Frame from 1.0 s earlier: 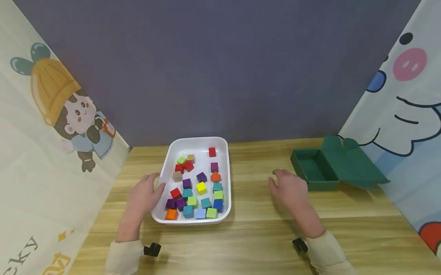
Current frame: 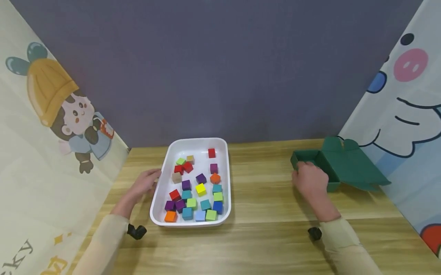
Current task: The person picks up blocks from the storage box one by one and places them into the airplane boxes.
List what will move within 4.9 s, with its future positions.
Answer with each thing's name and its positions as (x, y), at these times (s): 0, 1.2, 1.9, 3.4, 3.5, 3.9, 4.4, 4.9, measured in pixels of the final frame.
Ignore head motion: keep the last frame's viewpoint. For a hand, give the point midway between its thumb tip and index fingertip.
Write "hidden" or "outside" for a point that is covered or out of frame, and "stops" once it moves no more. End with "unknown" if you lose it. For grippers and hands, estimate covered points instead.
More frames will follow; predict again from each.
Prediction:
green cardboard box: (331, 167) (315, 167) (296, 171) (271, 170) stops
right hand: (302, 173) (292, 171) (271, 177) (246, 180) (243, 177) (206, 166) (182, 167) (184, 168)

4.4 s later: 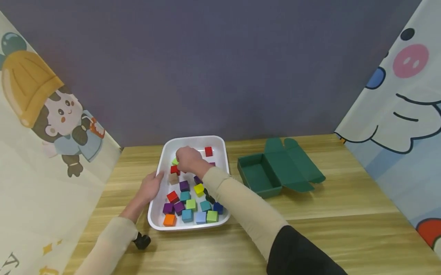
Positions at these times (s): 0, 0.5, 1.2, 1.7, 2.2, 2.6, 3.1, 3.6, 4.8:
red cube: hidden hidden (193, 160) (236, 158) (244, 160) (243, 163) stops
right hand: (180, 167) (181, 168) (192, 161) (235, 160) (247, 162) (245, 165) (245, 167) (246, 168) (249, 168)

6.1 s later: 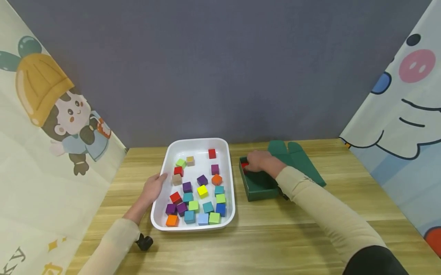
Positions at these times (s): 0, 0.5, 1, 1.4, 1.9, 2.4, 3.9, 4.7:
red cube: (178, 171) (178, 171) (178, 171) (177, 171) (178, 171) (194, 165) (247, 160) (251, 162)
right hand: (252, 169) (220, 158) (183, 173) (178, 174) (177, 173) (192, 168) (250, 160) (255, 162)

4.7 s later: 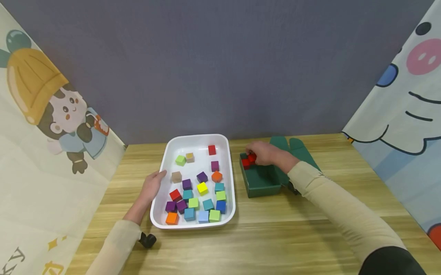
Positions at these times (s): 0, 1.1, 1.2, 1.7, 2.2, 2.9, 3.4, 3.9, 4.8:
right hand: (255, 159) (257, 162) (260, 162) (263, 162) (261, 164) (259, 164) (261, 164) (260, 162) (209, 153)

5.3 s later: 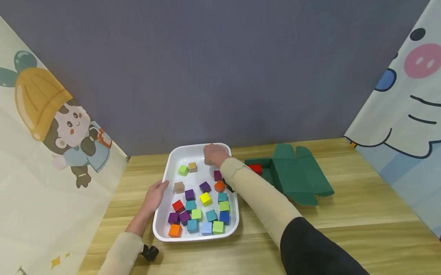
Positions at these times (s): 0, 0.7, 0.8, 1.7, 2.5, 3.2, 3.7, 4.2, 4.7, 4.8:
red cube: hidden hidden hidden (254, 164) (264, 164) stops
right hand: (210, 160) (208, 161) (208, 161) (259, 167) (268, 163) (268, 166) (268, 168) (270, 169) (267, 166) (266, 164)

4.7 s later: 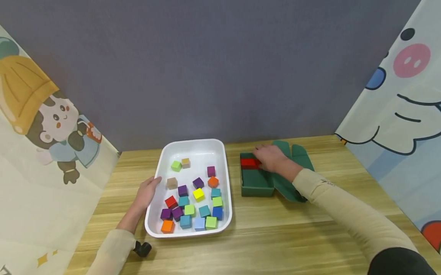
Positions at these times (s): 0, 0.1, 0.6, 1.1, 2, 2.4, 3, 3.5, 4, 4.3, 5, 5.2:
red cube: (171, 202) (171, 202) (171, 202) (171, 202) (171, 202) (171, 202) (171, 202) (171, 202) (170, 204) (169, 205) (187, 183) (210, 172)
right hand: (260, 163) (260, 161) (258, 163) (258, 164) (256, 161) (254, 161) (213, 173) (173, 203) (172, 206) (168, 205) (188, 189) (211, 177)

